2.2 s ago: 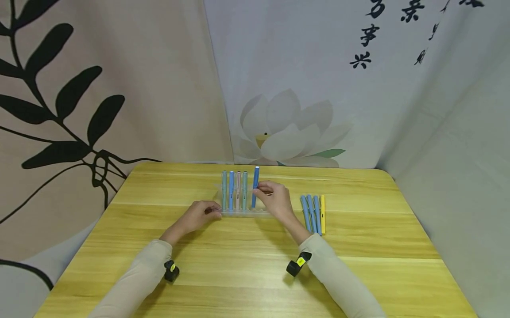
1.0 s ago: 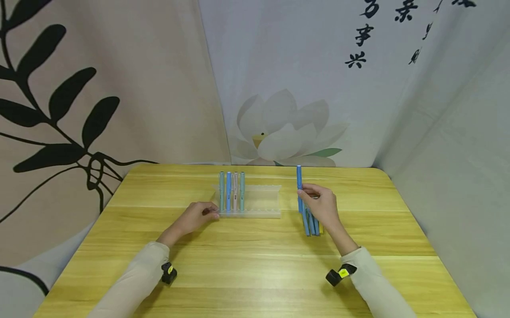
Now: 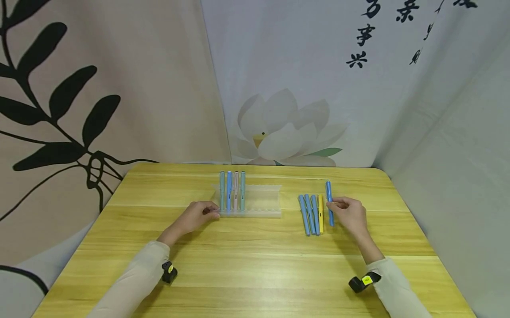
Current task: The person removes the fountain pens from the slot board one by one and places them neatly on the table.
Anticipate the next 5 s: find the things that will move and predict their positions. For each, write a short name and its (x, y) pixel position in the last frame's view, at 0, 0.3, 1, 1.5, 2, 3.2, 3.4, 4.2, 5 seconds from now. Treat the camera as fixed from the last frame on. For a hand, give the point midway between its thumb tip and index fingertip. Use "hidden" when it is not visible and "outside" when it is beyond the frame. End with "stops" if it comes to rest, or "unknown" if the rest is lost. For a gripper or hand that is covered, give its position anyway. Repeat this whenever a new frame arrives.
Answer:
dark blue fountain pen: (330, 204) (332, 210) (328, 213) stops
right hand: (324, 201) (325, 206) (322, 210) (323, 206) (308, 194) (259, 195) (253, 196) (239, 194) (237, 195)

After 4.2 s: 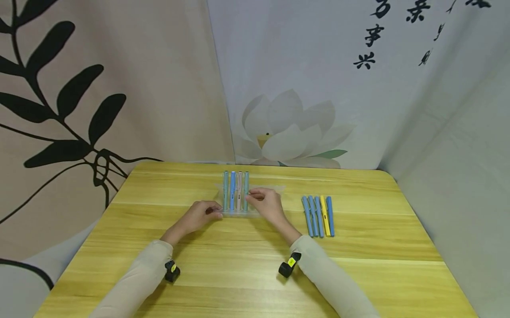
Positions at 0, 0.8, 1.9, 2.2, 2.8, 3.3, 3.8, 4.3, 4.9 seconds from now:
teal fountain pen: (246, 192) (247, 192) (260, 185) (268, 185) (287, 186) (306, 188) (324, 193) (338, 203) (342, 212)
right hand: (242, 194) (240, 195) (253, 186) (261, 185) (282, 186) (300, 187) (318, 191) (333, 201) (336, 210)

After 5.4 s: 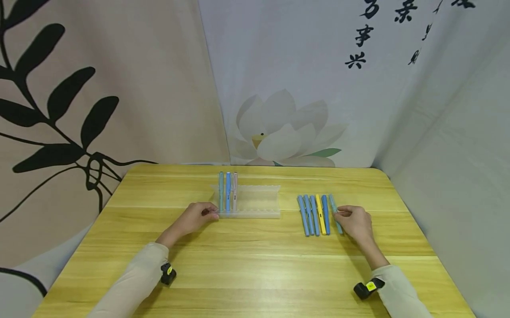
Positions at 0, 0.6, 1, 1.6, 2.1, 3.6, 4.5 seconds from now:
right hand: (331, 211) (328, 211) (324, 204) (295, 196) (272, 195) (230, 195) (230, 193)

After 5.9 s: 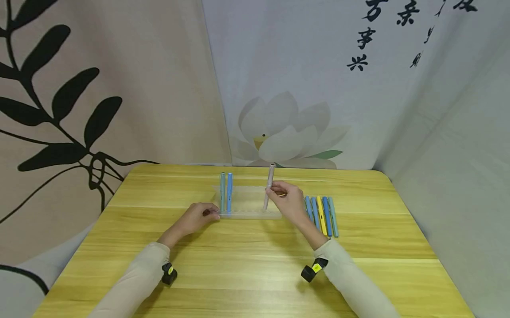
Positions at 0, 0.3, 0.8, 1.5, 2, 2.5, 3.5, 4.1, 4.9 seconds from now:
pale pink fountain pen: (269, 187) (282, 188) (302, 188) (324, 193) (337, 198) (344, 203) (342, 212) (341, 215) (339, 217)
right hand: (262, 187) (275, 187) (295, 189) (317, 192) (330, 197) (338, 202) (336, 210) (335, 213) (336, 209)

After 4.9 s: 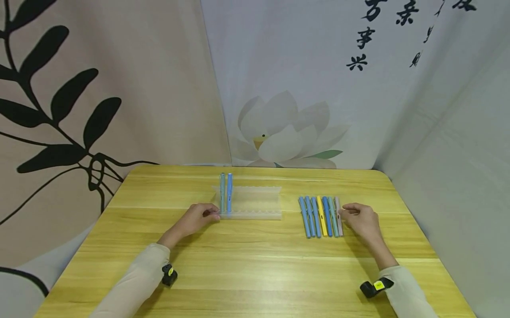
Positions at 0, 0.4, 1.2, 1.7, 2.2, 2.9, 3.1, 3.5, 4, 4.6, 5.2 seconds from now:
bright blue fountain pen: (229, 193) (229, 193) (229, 193) (229, 193) (229, 193) (229, 193) (230, 193) (229, 193) (229, 191) (239, 188) (256, 187)
right hand: (336, 208) (325, 199) (277, 199) (250, 203) (236, 198) (225, 195) (223, 195) (222, 196) (223, 193) (233, 190) (249, 188)

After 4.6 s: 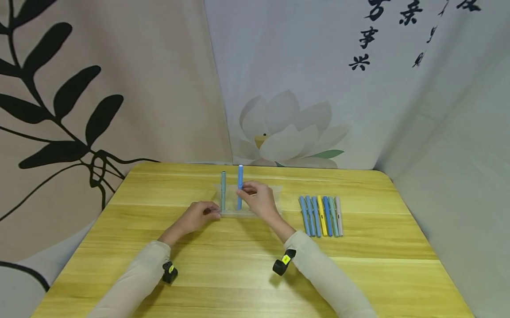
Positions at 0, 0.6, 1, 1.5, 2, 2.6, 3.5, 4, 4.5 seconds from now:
bright blue fountain pen: (240, 187) (257, 187) (268, 187) (288, 190) (312, 191) (339, 198) (350, 214) (348, 218) (348, 218)
right hand: (234, 189) (250, 187) (262, 188) (281, 190) (305, 190) (331, 196) (343, 211) (341, 216) (341, 217)

